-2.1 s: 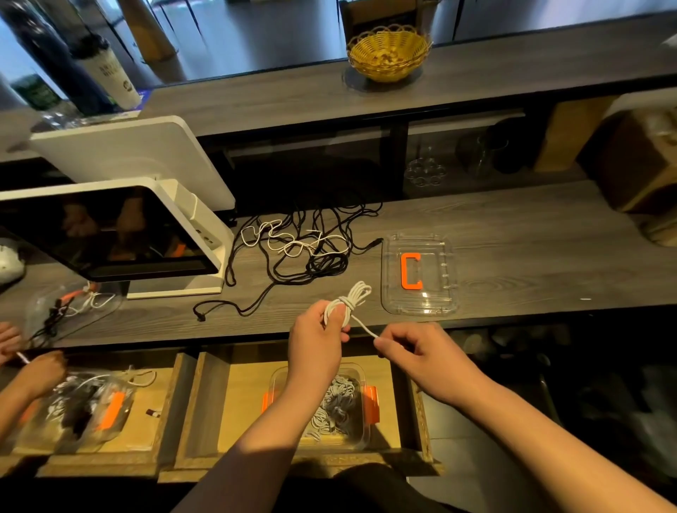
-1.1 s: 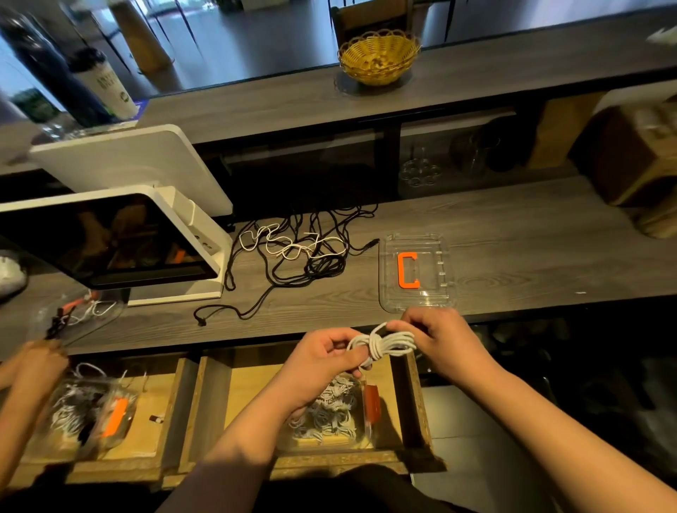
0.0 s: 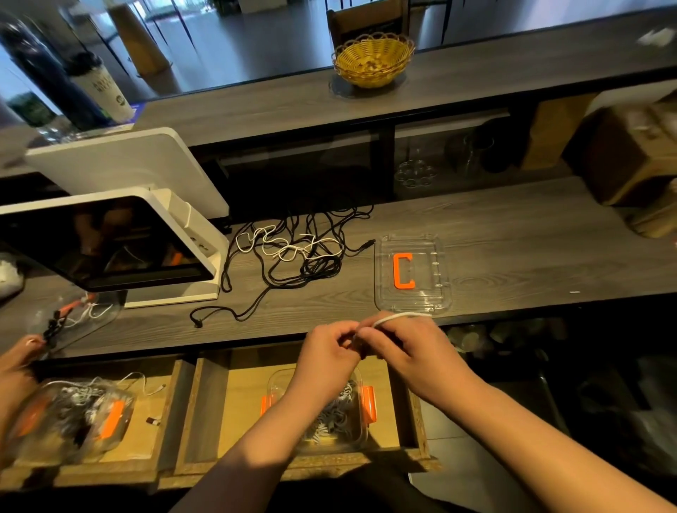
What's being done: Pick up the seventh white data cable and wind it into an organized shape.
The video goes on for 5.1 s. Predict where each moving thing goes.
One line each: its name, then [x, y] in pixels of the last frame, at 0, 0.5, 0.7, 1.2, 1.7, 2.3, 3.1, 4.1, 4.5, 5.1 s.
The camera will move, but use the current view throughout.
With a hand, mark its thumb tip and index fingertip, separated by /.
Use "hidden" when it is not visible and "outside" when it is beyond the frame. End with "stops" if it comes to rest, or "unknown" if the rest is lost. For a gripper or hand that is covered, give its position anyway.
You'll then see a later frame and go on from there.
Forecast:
white data cable: [370, 329] [400, 357] [400, 348] [385, 339] [346, 332] [327, 316] [309, 305] [305, 275] [311, 280] [311, 275]
left hand: [362, 345]/[380, 333] [384, 356]/[399, 350] [378, 349]/[396, 336] [368, 335]/[379, 331] [345, 330]/[348, 335] [324, 315]/[325, 311] [312, 304]/[309, 298] [300, 274]/[313, 268] [311, 271]/[315, 303] [299, 276]/[293, 299]
right hand: [361, 333]/[349, 334] [384, 304]/[380, 317] [386, 298]/[386, 329] [379, 296]/[380, 324] [345, 290]/[348, 313] [335, 286]/[329, 288] [316, 289]/[308, 300] [318, 270]/[304, 263] [319, 278]/[307, 267] [300, 289]/[302, 265]

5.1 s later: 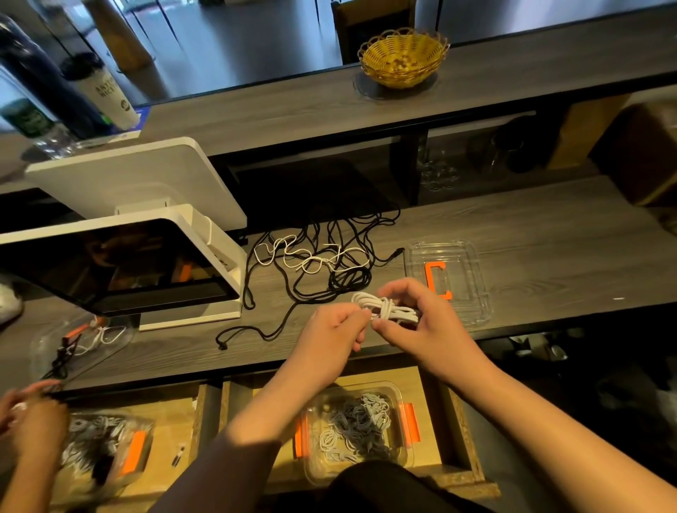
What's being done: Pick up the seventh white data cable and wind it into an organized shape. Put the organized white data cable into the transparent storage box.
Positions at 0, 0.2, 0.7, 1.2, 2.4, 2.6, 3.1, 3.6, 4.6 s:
white data cable: [384, 309] [388, 309] [371, 306] [371, 313] [370, 406] [366, 419] hidden hidden hidden
white data cable: [310, 256] [310, 256] [310, 256] [310, 256] [310, 256] [310, 256] [310, 256] [305, 255] [320, 296]
left hand: [366, 308]/[368, 339] [362, 312]/[365, 347] [357, 312]/[367, 336] [360, 306]/[371, 343] [359, 407]/[360, 403] [354, 419]/[347, 412] [323, 313]/[329, 312] [328, 273]/[338, 268] [316, 303]/[316, 318]
right hand: [373, 326]/[374, 299] [384, 318]/[376, 302] [378, 313]/[375, 304] [383, 316]/[376, 310] [378, 412]/[382, 400] [374, 416]/[379, 397] [346, 301]/[348, 300] [356, 271]/[348, 268] [370, 278]/[377, 290]

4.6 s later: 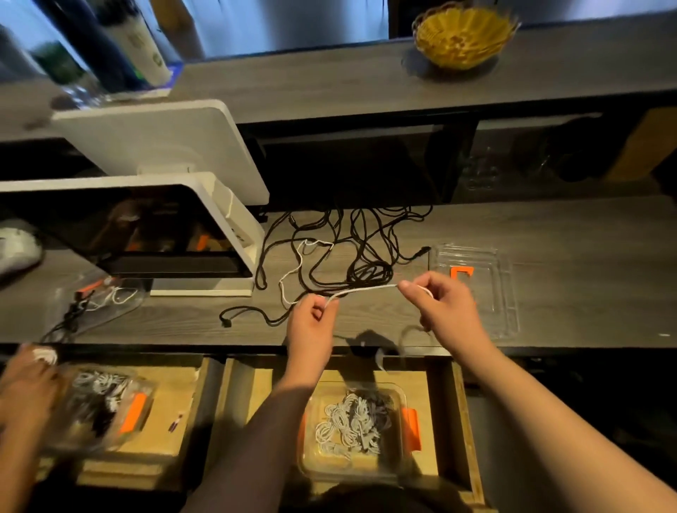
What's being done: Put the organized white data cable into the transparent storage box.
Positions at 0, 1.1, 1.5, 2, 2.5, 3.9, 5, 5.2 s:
white data cable: [338, 293] [391, 385] [388, 399] [380, 364] [383, 367] [361, 370] [375, 365] [372, 360]
left hand: [334, 300]/[332, 316] [381, 377]/[394, 398] [380, 405]/[396, 428] [370, 382]/[388, 385] [391, 378]/[426, 392] [357, 375]/[354, 399] [397, 373]/[394, 407] [399, 373]/[393, 395]
right hand: [401, 283]/[407, 298] [447, 313]/[432, 307] [451, 333]/[439, 331] [426, 391]/[400, 379] [415, 387]/[415, 383] [443, 360]/[431, 355] [427, 392]/[432, 427] [426, 390]/[429, 422]

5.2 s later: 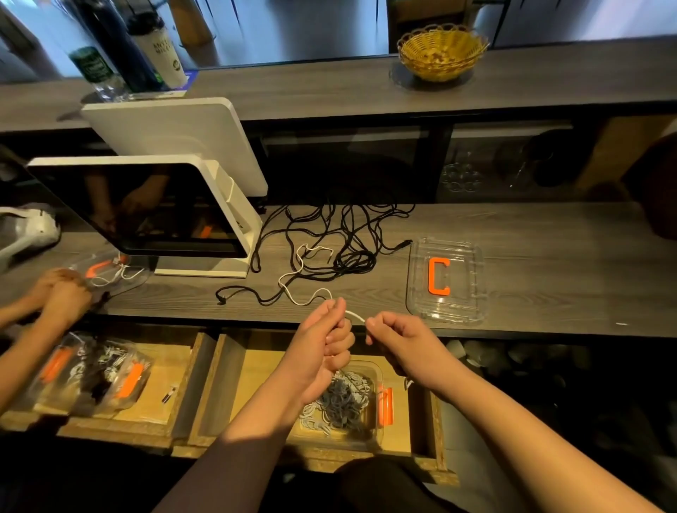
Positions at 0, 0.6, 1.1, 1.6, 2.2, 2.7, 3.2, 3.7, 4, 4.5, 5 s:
white data cable: [328, 297] [291, 291] [281, 301] [276, 297] [281, 292] [298, 321] [295, 324] [286, 320] [270, 309] [261, 300] [274, 328]
left hand: [345, 304]/[339, 319] [282, 280]/[320, 288] [271, 277]/[309, 285] [271, 286]/[309, 294] [305, 293]/[329, 329] [315, 312]/[312, 376] [322, 332]/[336, 361] [279, 282]/[314, 286] [260, 271]/[294, 268] [282, 275]/[313, 280] [306, 296]/[293, 342]
right hand: [366, 318]/[366, 343] [315, 322]/[318, 352] [286, 330]/[292, 361] [287, 345]/[287, 376] [289, 346]/[283, 363] [300, 336]/[329, 337] [314, 325]/[331, 330] [316, 335]/[317, 358] [294, 341]/[295, 366] [259, 355]/[268, 377] [274, 322]/[287, 324]

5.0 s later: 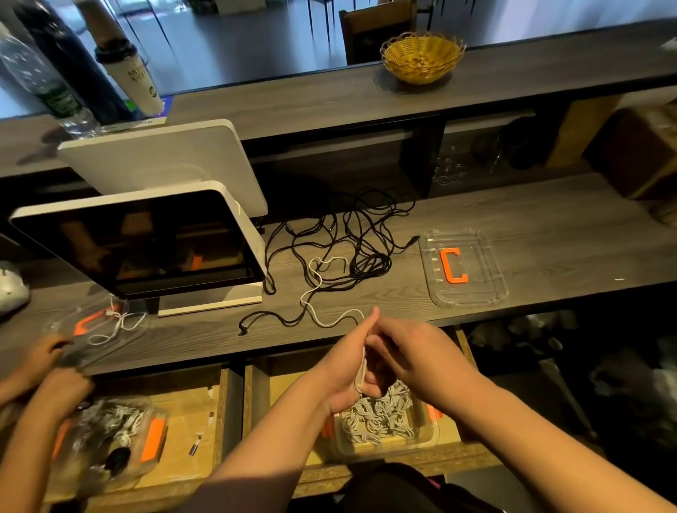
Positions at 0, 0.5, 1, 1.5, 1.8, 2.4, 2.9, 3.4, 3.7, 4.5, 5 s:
white data cable: [360, 346] [376, 338] [382, 349] [372, 343] [371, 345] [395, 340] [414, 311] [387, 303] [384, 293] [369, 282] [364, 291]
left hand: [382, 307]/[384, 355] [403, 346]/[423, 361] [376, 309]/[406, 304] [351, 308]/[376, 295] [344, 308]/[370, 298] [400, 307]/[432, 347] [448, 310]/[446, 330] [390, 271]/[409, 266] [369, 259]/[384, 244] [362, 245]/[378, 242] [363, 249]/[389, 288]
right hand: [363, 338]/[370, 338] [395, 314]/[414, 324] [408, 339]/[420, 363] [394, 366]/[405, 389] [389, 388]/[402, 406] [398, 363]/[401, 373] [420, 292]/[428, 288] [426, 284]/[427, 295] [413, 298]/[421, 314] [377, 334]/[368, 338] [370, 278]/[361, 270]

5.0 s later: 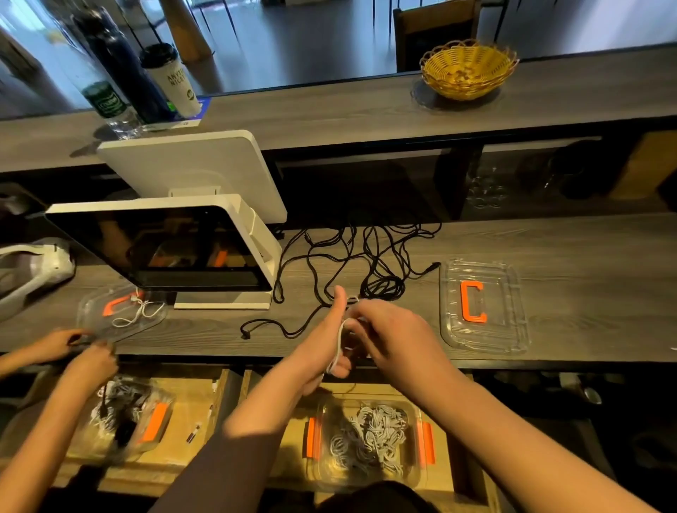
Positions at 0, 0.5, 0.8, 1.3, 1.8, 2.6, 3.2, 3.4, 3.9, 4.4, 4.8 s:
white data cable: [342, 336] [327, 342] [321, 347] [305, 351] [332, 359] [363, 410] [351, 421] [339, 396] [346, 397] [365, 406] [372, 405]
left hand: [348, 291]/[375, 332] [340, 315]/[354, 335] [320, 310]/[351, 307] [286, 309]/[321, 296] [326, 314]/[357, 302] [408, 444]/[399, 435] [368, 403]/[354, 430] [351, 360]/[382, 369] [331, 346]/[376, 338] [350, 356]/[396, 359] [365, 362]/[401, 372]
right hand: [346, 326]/[340, 314] [342, 309]/[340, 307] [337, 325]/[334, 332] [332, 369]/[328, 383] [337, 410]/[339, 420] [372, 409]/[374, 400] [372, 398]/[382, 397] [376, 383]/[387, 396] [350, 393]/[336, 394] [342, 442]/[344, 453] [344, 439]/[346, 444]

